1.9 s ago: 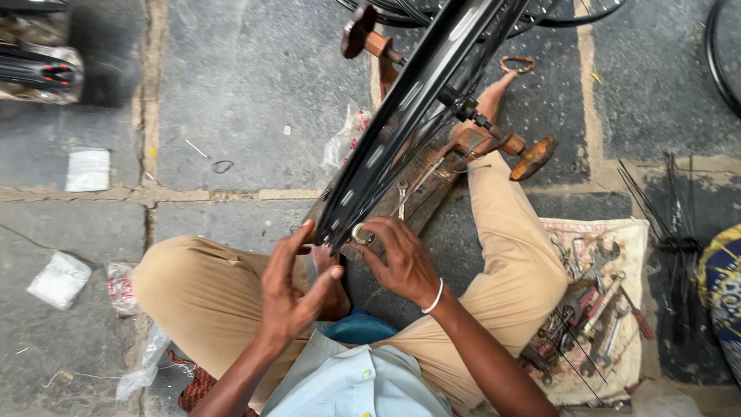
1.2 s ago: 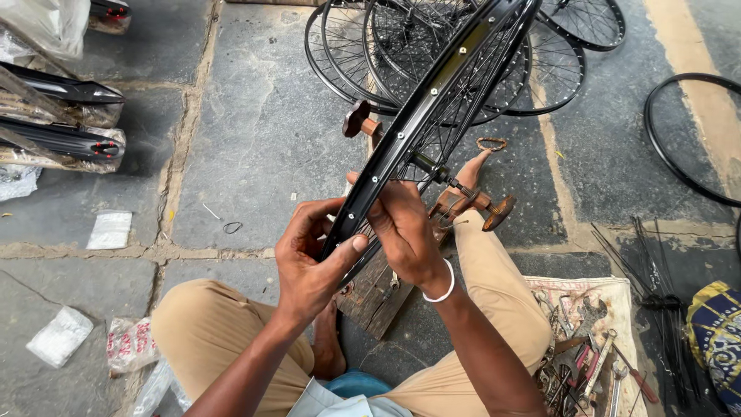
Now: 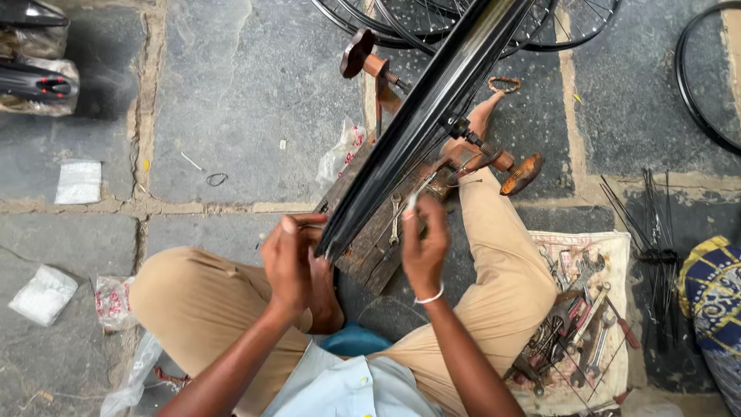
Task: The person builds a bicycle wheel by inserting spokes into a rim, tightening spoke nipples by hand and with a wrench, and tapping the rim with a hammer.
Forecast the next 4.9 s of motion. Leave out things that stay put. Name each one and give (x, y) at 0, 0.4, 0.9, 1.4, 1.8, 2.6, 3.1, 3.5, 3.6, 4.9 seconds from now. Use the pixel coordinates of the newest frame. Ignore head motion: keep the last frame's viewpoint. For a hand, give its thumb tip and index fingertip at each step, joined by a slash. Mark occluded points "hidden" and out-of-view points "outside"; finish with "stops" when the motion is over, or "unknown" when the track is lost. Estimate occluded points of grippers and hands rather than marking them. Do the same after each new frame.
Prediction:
black spoked bicycle wheel: (426, 116) (404, 121) (398, 128) (400, 126) (405, 121) (405, 132) (420, 111) (462, 54) (464, 51) (464, 65)
small round metal spoke wrench: (411, 204) (373, 219) (372, 216) (374, 219) (373, 220) (374, 221) (353, 241) hidden hidden hidden
left hand: (290, 220)/(320, 217) (284, 224)/(294, 221) (320, 247)/(319, 235) (341, 249)/(336, 235) (335, 245)/(320, 225) (346, 251)/(339, 242) (351, 256)/(330, 216) (380, 209)/(357, 171) (382, 205)/(359, 174) (392, 210)/(373, 146)
right hand: (408, 212)/(414, 200) (370, 228)/(373, 218) (370, 227)/(373, 216) (371, 229)/(374, 219) (370, 230)/(374, 220) (372, 231)/(375, 221) (362, 240)/(361, 225) (373, 198)/(359, 155) (371, 191)/(363, 152) (371, 203)/(388, 175)

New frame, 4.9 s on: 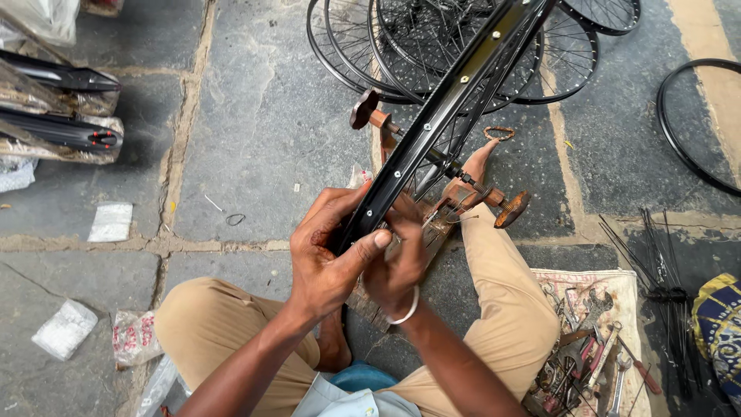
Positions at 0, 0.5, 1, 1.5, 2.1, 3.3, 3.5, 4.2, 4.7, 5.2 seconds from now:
black spoked bicycle wheel: (446, 122) (413, 154) (393, 182) (392, 184) (393, 181) (395, 182) (394, 182) (400, 178) (396, 180) (400, 174)
small round metal spoke wrench: hidden (414, 248) hidden hidden hidden hidden hidden hidden hidden (394, 264)
left hand: (388, 236)/(373, 183) (292, 239)/(318, 237) (306, 275)/(310, 273) (337, 286)/(334, 277) (344, 287)/(337, 276) (339, 303)/(324, 281) (340, 294)/(324, 276) (328, 287)/(306, 261) (338, 289)/(328, 270) (342, 287)/(338, 282)
right hand: (371, 231)/(385, 208) (415, 248)/(412, 256) (375, 254)/(395, 277) stops

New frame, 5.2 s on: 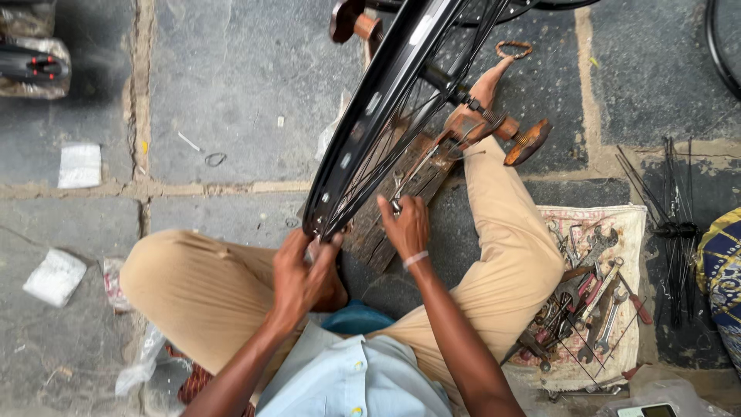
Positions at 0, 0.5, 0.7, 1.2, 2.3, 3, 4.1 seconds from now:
black spoked bicycle wheel: (399, 104) (421, 80) (434, 73) (444, 53) (423, 86) (460, 89) (440, 91)
small round metal spoke wrench: (396, 205) (353, 209) hidden hidden (404, 229) (395, 228) (337, 247)
left hand: (336, 238)/(332, 232) (320, 214)/(319, 213) (325, 191)/(319, 164) (329, 179)/(323, 148) (333, 168)/(337, 166) (361, 179)/(344, 179) (364, 179)/(341, 190)
right hand: (380, 198)/(396, 215) (331, 213)/(341, 191) (343, 191)/(335, 167) (340, 184)/(351, 165) (403, 234)/(404, 233) (391, 233)/(394, 235) (326, 233)/(332, 230)

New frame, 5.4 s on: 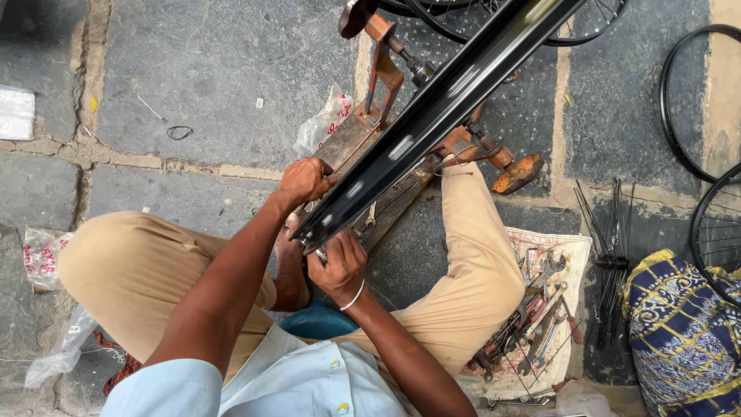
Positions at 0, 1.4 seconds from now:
black spoked bicycle wheel: (438, 114) (455, 92)
left hand: (340, 178)/(330, 181) (342, 220)/(333, 208)
right hand: (314, 239)/(326, 247) (369, 265)/(360, 210)

